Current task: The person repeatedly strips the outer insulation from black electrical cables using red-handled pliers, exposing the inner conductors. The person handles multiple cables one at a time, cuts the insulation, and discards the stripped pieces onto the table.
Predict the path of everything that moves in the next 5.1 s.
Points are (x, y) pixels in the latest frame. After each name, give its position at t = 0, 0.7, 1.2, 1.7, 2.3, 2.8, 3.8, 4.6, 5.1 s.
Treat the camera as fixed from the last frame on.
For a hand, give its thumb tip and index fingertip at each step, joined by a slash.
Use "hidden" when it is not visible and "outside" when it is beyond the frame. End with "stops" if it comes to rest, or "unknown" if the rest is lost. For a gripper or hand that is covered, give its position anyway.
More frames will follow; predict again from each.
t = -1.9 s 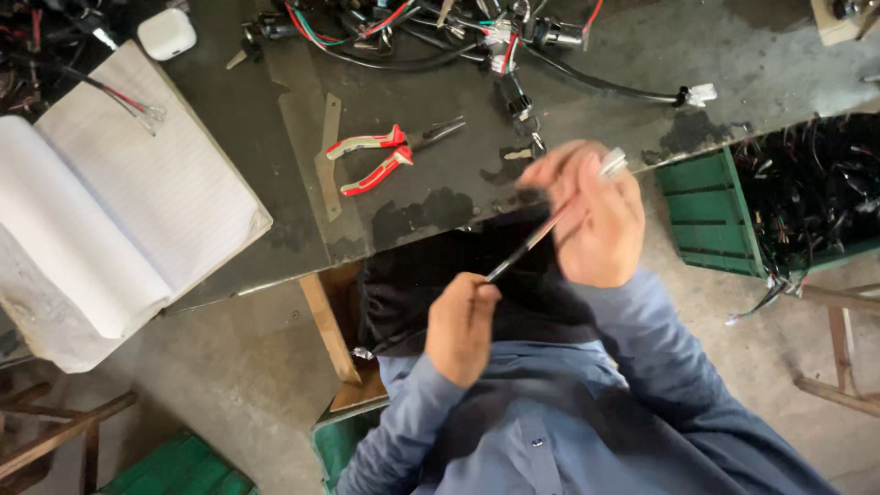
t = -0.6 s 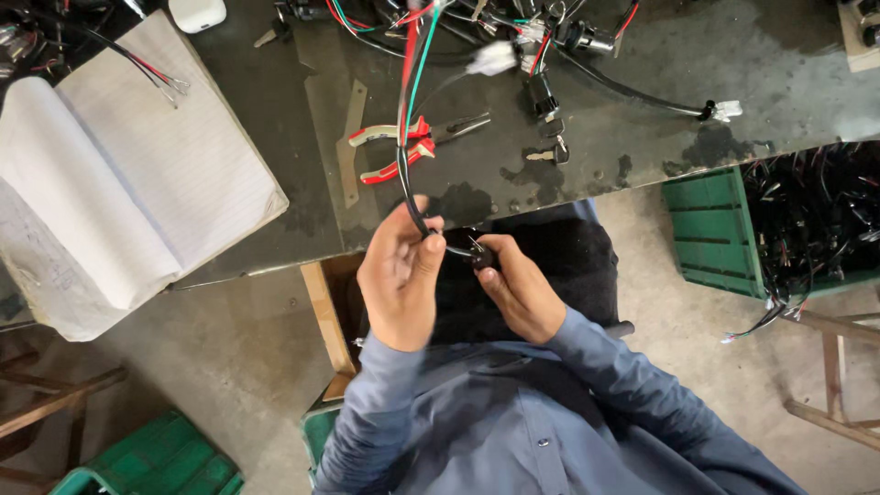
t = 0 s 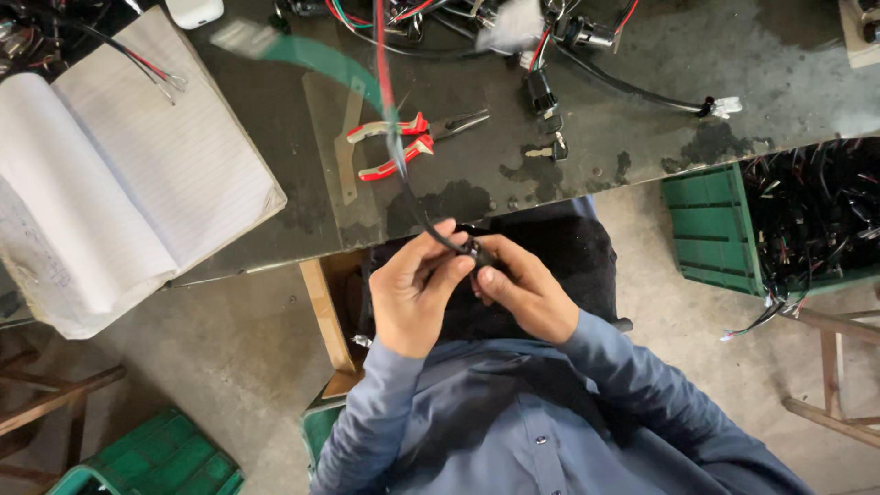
red-handled long-nose pliers: (417, 136) (417, 136) (417, 136) (417, 136) (470, 291) (474, 280) (484, 282) (474, 279) (483, 278)
black cable with ignition switch: (429, 224) (437, 220) (436, 221) (457, 246) (486, 211) (464, 210) (443, 274) (454, 235) (449, 256)
left hand: (466, 262)/(450, 227) (481, 261)/(476, 243) (474, 260)/(481, 243) (499, 285)/(500, 257) (485, 305)/(478, 289) (474, 289)/(463, 276) (504, 270)/(489, 251) (488, 278)/(478, 253) (490, 278)/(485, 254)
right hand: (476, 280)/(468, 250) (484, 273)/(486, 251) (479, 268)/(490, 245) (505, 278)/(492, 279) (517, 273)/(505, 244) (499, 263)/(497, 233) (519, 327)/(512, 287) (506, 291)/(509, 266) (513, 312)/(511, 279)

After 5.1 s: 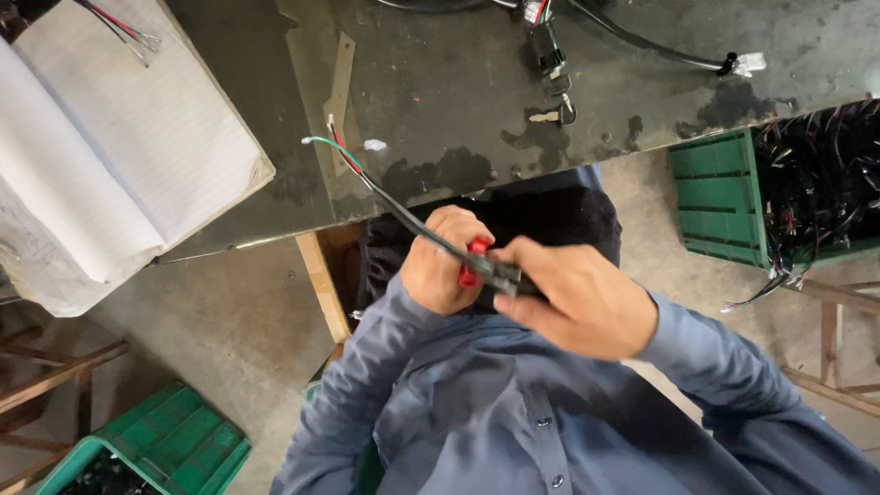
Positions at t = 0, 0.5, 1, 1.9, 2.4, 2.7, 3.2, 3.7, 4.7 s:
red-handled long-nose pliers: (474, 263) (429, 222) (399, 130) (399, 130) (399, 130) (399, 130) (399, 130) (399, 130) (399, 181)
black cable with ignition switch: (545, 44) (545, 44) (641, 52) (529, 230) (393, 221) (407, 210) (407, 231) (423, 238) (484, 160)
left hand: (484, 261)/(478, 237) (446, 231)/(424, 215) (455, 198)/(443, 158) (489, 256)/(496, 255) (403, 233)/(417, 222) (469, 254)/(452, 222) (477, 264)/(458, 237) (488, 273)/(489, 249) (422, 187)/(402, 164)
right hand: (508, 296)/(505, 262) (648, 95)/(656, 90) (632, 76)/(608, 70) (542, 181)/(528, 187) (484, 266)/(485, 234) (481, 266)/(477, 235) (481, 266)/(482, 224) (488, 279)/(487, 251) (508, 229)/(504, 198)

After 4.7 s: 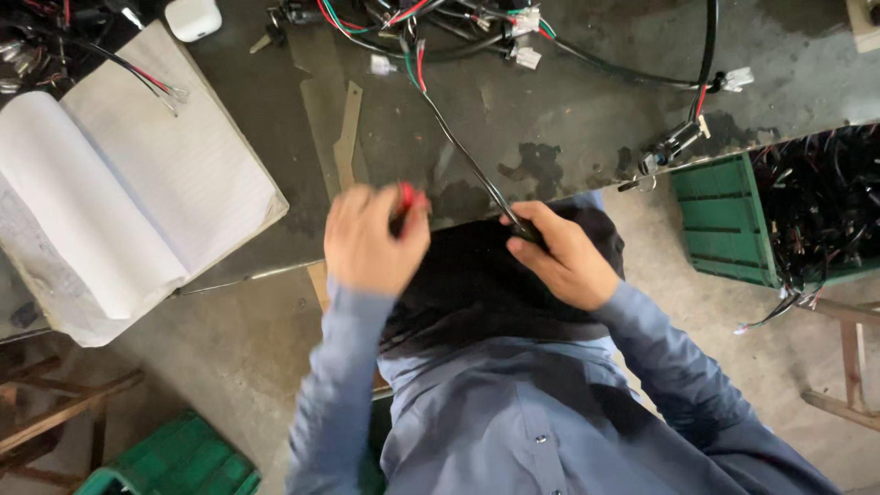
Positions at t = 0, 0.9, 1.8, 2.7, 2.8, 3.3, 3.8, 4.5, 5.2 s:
red-handled long-nose pliers: (404, 203) (478, 278) (490, 279) (430, 140) stops
black cable with ignition switch: (485, 183) (465, 202) (448, 273) hidden hidden hidden hidden hidden hidden
black cable with ignition switch: (705, 74) (705, 74) (705, 74) (719, 90) (712, 91) (564, 254) (518, 253) (417, 205) (414, 213)
left hand: (427, 208)/(408, 187) (482, 287)/(471, 273) (503, 272)/(496, 250) (484, 201)/(444, 156) (501, 233)/(474, 192) (535, 276)/(550, 270) (501, 263)/(509, 279) (462, 241)/(449, 218) (471, 258)/(449, 228)
right hand: (511, 249)/(506, 219) (509, 265)/(505, 238) (535, 327)/(529, 299) (684, 134)/(714, 117) (686, 151)/(701, 141) (556, 273)/(548, 235) (592, 244)/(564, 220) (494, 270)/(493, 245) (488, 278)/(491, 242)

